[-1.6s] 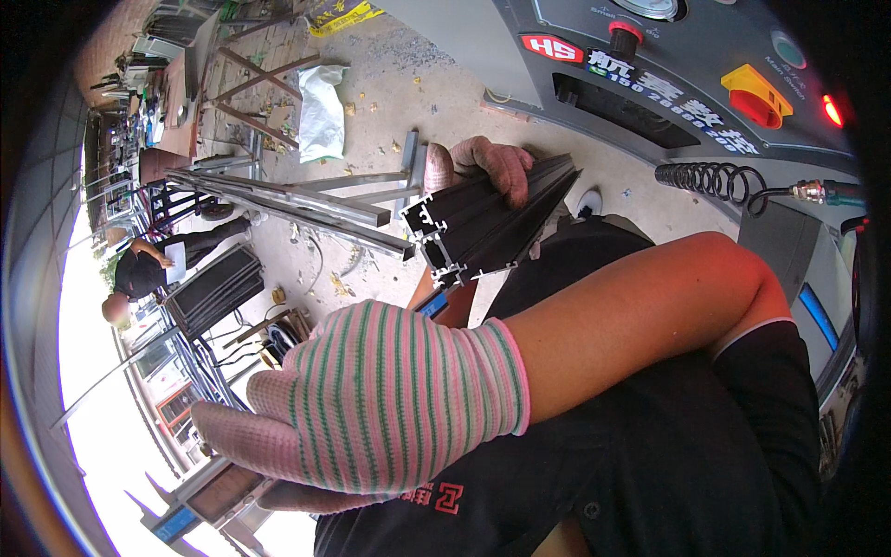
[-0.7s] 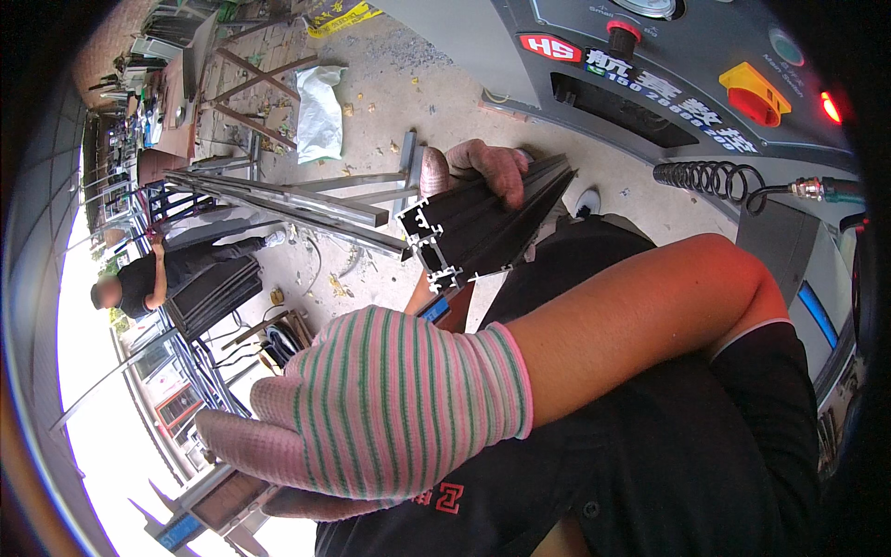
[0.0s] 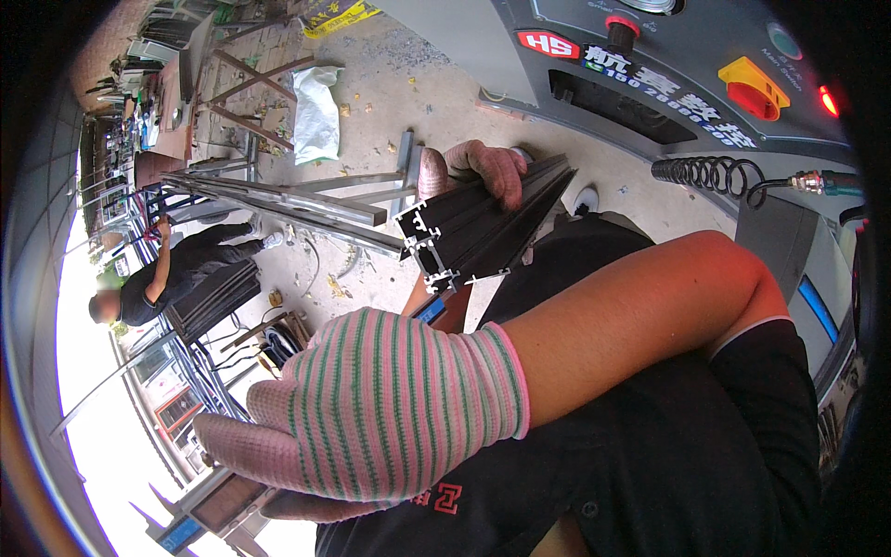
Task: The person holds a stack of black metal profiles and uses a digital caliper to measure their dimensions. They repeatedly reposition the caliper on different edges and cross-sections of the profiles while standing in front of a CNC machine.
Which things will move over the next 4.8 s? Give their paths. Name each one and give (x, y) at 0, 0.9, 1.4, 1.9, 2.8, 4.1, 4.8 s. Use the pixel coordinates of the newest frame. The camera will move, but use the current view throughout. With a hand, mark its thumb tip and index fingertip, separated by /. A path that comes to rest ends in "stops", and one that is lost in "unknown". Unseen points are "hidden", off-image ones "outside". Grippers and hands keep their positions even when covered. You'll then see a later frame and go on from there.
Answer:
black metal profile: (479, 228) (470, 231) (475, 227) (481, 224) (503, 210) (469, 210) (484, 228)
digital caliper: (228, 501) (228, 498) (230, 501) (233, 506) (294, 465) (803, 194) hidden
left hand: (412, 154)/(490, 194) (406, 159)/(482, 195) (409, 156)/(487, 192) (414, 155)/(491, 194) (445, 160)/(525, 183) (386, 170)/(448, 192) (409, 175)/(468, 207)
right hand: (296, 490)/(231, 422) (292, 487)/(230, 424) (286, 494)/(224, 422) (300, 490)/(226, 432) (341, 483)/(218, 403) (775, 217)/(735, 137) unknown

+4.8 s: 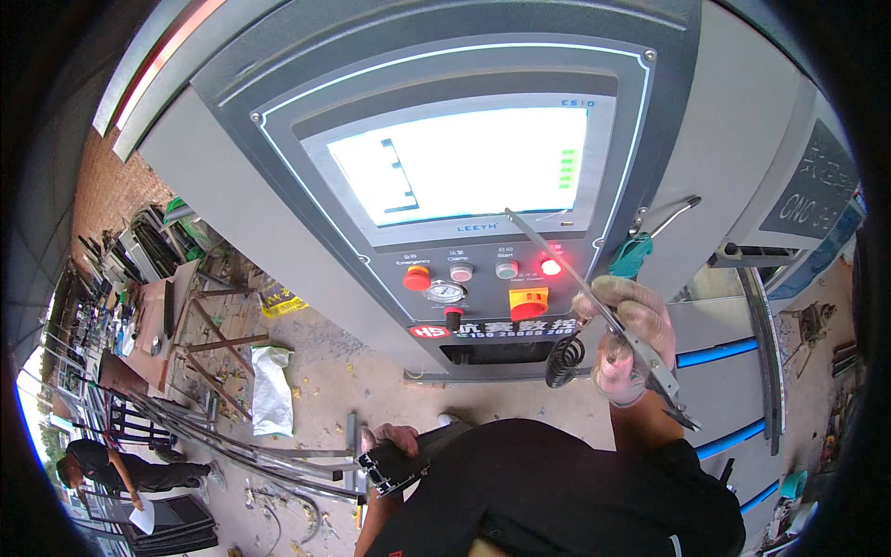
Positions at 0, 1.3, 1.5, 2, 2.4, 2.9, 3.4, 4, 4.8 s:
digital caliper: (633, 345) (597, 354) (567, 348) (525, 325) (527, 335) (530, 339) (567, 342) (609, 335) (603, 349)
left hand: (354, 430)/(394, 446) (370, 431)/(407, 449) stops
right hand: (605, 356)/(611, 307) (569, 359)/(579, 301) (526, 337)/(524, 301) (488, 311)/(472, 271) (491, 324)/(481, 285) (494, 329)/(484, 289) (534, 324)/(523, 293) (582, 326)/(570, 272) (569, 329)/(562, 288)

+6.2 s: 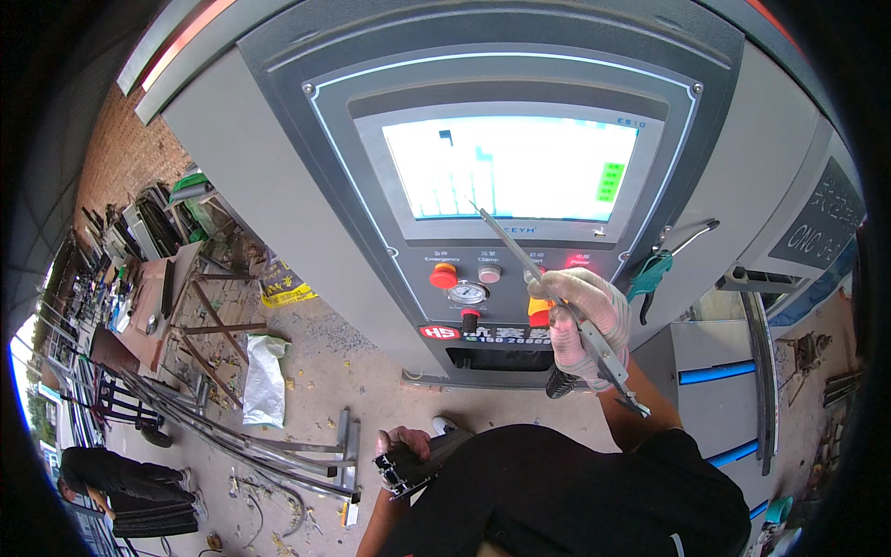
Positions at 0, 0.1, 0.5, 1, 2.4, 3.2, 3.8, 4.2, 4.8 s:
digital caliper: (590, 338) (593, 342) (604, 351) (637, 342) (600, 346) (616, 358) (580, 340) (596, 349) (525, 393)
right hand: (547, 313)/(548, 281) (554, 320)/(554, 289) (570, 322)/(567, 290) (606, 324)/(607, 278) (564, 322)/(562, 289) (579, 334)/(580, 295) (536, 309)/(540, 277) (556, 322)/(556, 294) (499, 400)/(497, 383)

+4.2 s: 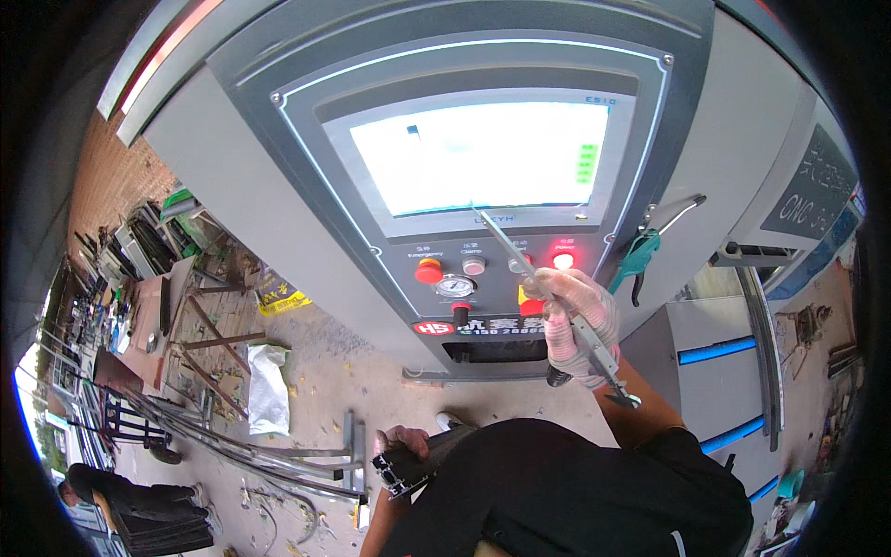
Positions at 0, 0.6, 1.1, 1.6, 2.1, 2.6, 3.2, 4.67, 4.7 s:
digital caliper: (585, 334) (521, 383) (529, 404) (515, 394) (513, 394) (516, 390) (513, 378) stops
left hand: (369, 431)/(406, 450) (369, 436)/(405, 454) (367, 439)/(404, 457) (370, 432)/(406, 451) (369, 431)/(406, 451) (367, 427)/(407, 446) (359, 417)/(395, 438) (368, 413)/(407, 436) (368, 413)/(407, 435)
right hand: (542, 309)/(540, 281) (495, 392)/(491, 375) (526, 416)/(534, 401) (515, 407)/(517, 387) (516, 406)/(517, 386) (511, 404)/(523, 394) (514, 392)/(516, 381) (519, 399)/(512, 365) (519, 400)/(511, 366)

